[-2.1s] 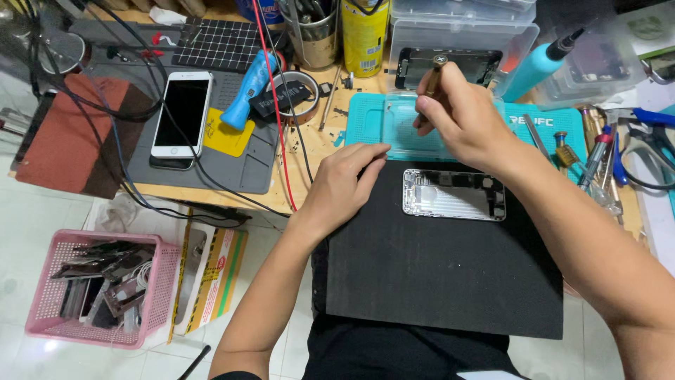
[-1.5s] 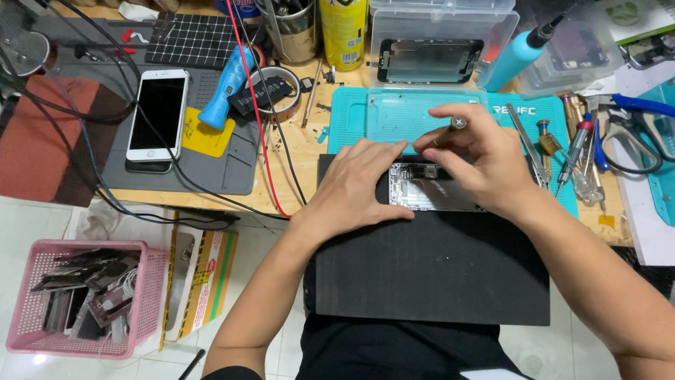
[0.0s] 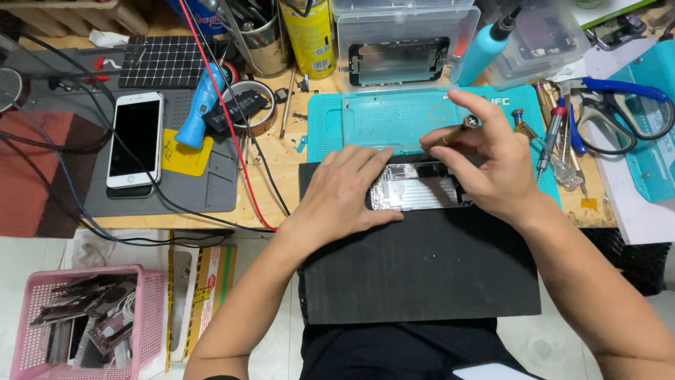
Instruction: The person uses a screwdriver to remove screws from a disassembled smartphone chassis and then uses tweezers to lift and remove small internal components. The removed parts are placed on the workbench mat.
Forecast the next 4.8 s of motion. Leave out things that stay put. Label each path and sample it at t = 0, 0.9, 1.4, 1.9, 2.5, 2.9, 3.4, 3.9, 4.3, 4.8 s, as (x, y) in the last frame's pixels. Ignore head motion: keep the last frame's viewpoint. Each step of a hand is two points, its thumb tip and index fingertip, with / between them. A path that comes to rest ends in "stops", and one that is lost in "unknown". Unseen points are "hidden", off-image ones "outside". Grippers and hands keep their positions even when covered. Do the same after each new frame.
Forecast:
brass precision screwdriver: (454, 134) (413, 133) (404, 135) (395, 141) (399, 145) (404, 145) (408, 139) (405, 137) stops
open silver smartphone chassis: (421, 187) (427, 175) (419, 178) (424, 179) (434, 186) (438, 187) (438, 187) (433, 187) stops
left hand: (397, 216)/(390, 146) (391, 201)/(382, 146) (385, 203)/(375, 150) (389, 204)/(381, 159) (394, 212)/(388, 160) (397, 214)/(392, 161) (397, 213)/(390, 159) (393, 212)/(388, 157) stops
right hand: (439, 149)/(454, 94) (403, 146)/(406, 101) (393, 151)/(393, 107) (389, 153)/(378, 117) (393, 162)/(379, 117) (399, 161)/(388, 111) (400, 156)/(391, 103) (397, 156)/(391, 100) (392, 155)/(394, 96) (392, 156)/(391, 97)

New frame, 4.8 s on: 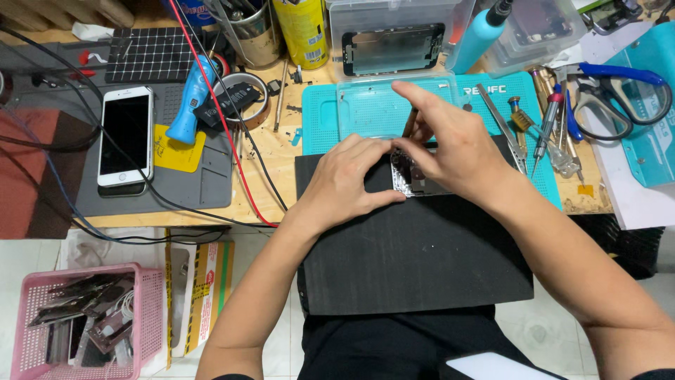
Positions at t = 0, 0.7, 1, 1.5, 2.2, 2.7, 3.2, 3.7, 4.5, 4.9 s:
brass precision screwdriver: (409, 125) (407, 127) (408, 124) (409, 125) (419, 84) (423, 112) (429, 111) (457, 82) (411, 41) (431, 115)
open silver smartphone chassis: (438, 171) (437, 171) (438, 170) (438, 171) (433, 168) (420, 166) (429, 160) (433, 159) (428, 169) (429, 166)
left hand: (399, 199)/(390, 145) (398, 198)/(390, 144) (399, 198)/(389, 143) (398, 199)/(390, 142) (341, 132)/(340, 120) (378, 173)/(376, 137) (386, 178)/(386, 138) (386, 174)/(384, 134) (364, 153)/(361, 136) (388, 191)/(384, 128)
right hand: (399, 144)/(398, 84) (401, 146)/(395, 88) (402, 144)/(392, 88) (404, 144)/(394, 87) (404, 105)/(410, 41) (401, 131)/(412, 112) (412, 130)/(420, 111) (433, 99)/(448, 84) (402, 46)/(409, 37) (410, 130)/(418, 89)

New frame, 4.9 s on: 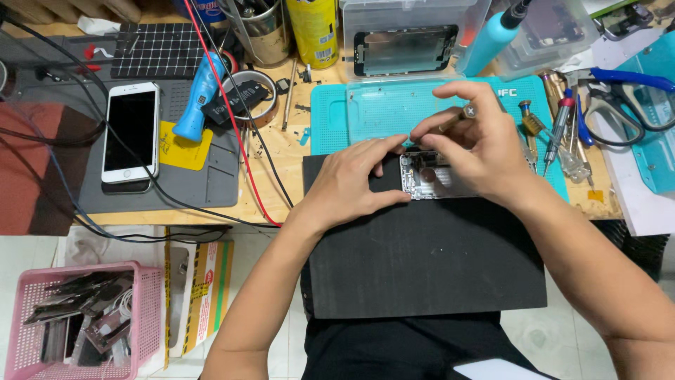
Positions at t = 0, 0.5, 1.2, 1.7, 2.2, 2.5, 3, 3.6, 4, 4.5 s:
brass precision screwdriver: (454, 123) (442, 131) (434, 135) (422, 144) (430, 131) (435, 135) (439, 128) (443, 124) (457, 117) (478, 29)
open silver smartphone chassis: (450, 175) (456, 172) (457, 171) (467, 165) (467, 170) (473, 169) stops
left hand: (406, 200)/(403, 136) (410, 197)/(412, 131) (411, 197)/(411, 130) (413, 196)/(407, 145) (416, 197)/(415, 135) (422, 197)/(420, 134) (422, 195)/(417, 140) (421, 194)/(421, 127) (424, 191)/(424, 122) (399, 143)/(391, 118)
right hand: (430, 138)/(440, 96) (425, 146)/(439, 99) (418, 153)/(426, 109) (414, 159)/(402, 131) (421, 147)/(414, 110) (425, 151)/(414, 113) (429, 146)/(420, 99) (430, 142)/(429, 90) (444, 132)/(451, 74) (468, 36)/(478, 22)

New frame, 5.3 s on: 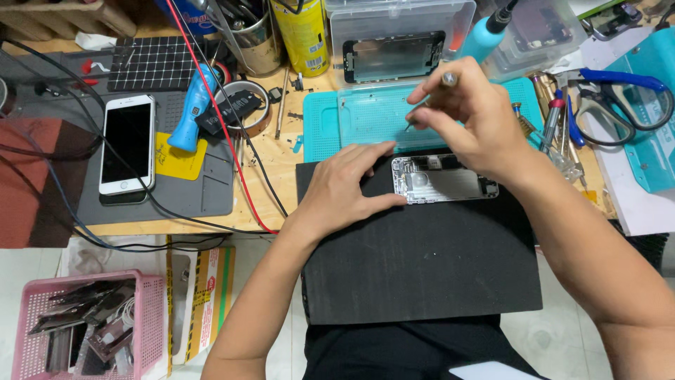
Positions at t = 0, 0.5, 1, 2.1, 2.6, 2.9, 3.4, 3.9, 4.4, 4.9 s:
brass precision screwdriver: (435, 97) (432, 132) (426, 134) (407, 134) (406, 134) (407, 133) (407, 132) (407, 134) (404, 137) (402, 139)
left hand: (400, 200)/(392, 143) (404, 206)/(397, 141) (404, 204)/(395, 141) (404, 206)/(392, 153) stops
right hand: (424, 109)/(432, 83) (421, 142)/(427, 107) (416, 147)/(419, 111) (401, 151)/(389, 110) (398, 155)/(389, 108) (398, 153)/(384, 108) stops

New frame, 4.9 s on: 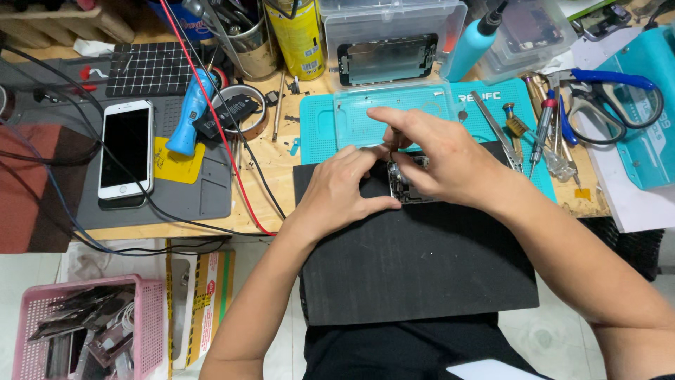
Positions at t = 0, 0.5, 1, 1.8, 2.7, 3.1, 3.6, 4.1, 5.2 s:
brass precision screwdriver: (395, 140) (399, 137) (403, 132) (395, 135) (402, 59) (436, 76) (468, 79) (475, 78) (464, 86)
open silver smartphone chassis: (437, 178) (436, 177) (436, 177) (431, 176) (433, 177) (439, 179) (457, 176) (466, 173) (465, 174)
left hand: (397, 206)/(383, 155) (399, 205)/(387, 148) (379, 174)/(380, 165) (375, 183)/(383, 172) (376, 176)/(377, 165) (390, 176)/(386, 169) (405, 168)/(396, 162) (414, 168)/(408, 162) (408, 167)/(403, 160)
right hand: (391, 158)/(374, 108) (396, 155)/(379, 108) (395, 153)/(385, 101) (391, 155)/(377, 103) (395, 74)/(398, 60) (428, 91)/(434, 74) (455, 92)/(458, 83) (463, 92)/(466, 80) (452, 101)/(457, 90)

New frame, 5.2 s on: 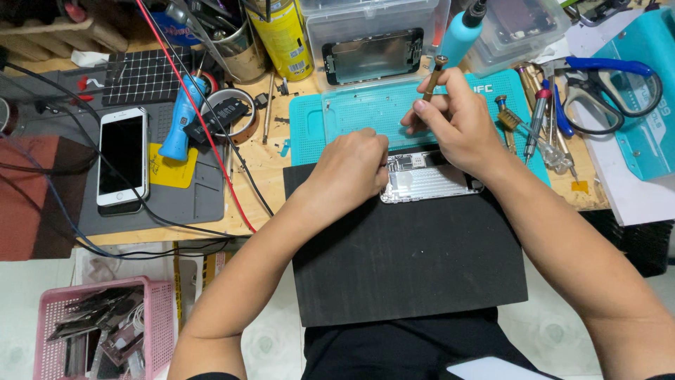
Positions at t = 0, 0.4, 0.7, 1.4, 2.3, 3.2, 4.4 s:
brass precision screwdriver: (430, 88) (405, 119) (403, 121) (422, 105) (466, 75) (414, 116) (405, 122)
open silver smartphone chassis: (432, 175) (427, 175) (426, 174) (425, 173) (440, 170) (418, 171) (410, 178)
left hand: (380, 169)/(375, 161) (377, 174)/(368, 160) (377, 175)/(369, 161) (384, 177)/(379, 164) (421, 181)/(415, 177) (360, 122)/(364, 108) (380, 207)/(368, 146)
right hand: (419, 103)/(424, 92) (392, 136)/(398, 124) (390, 137)/(396, 130) (411, 109)/(416, 106) (450, 77)/(455, 78) (407, 118)/(408, 122) (403, 101)/(398, 120)

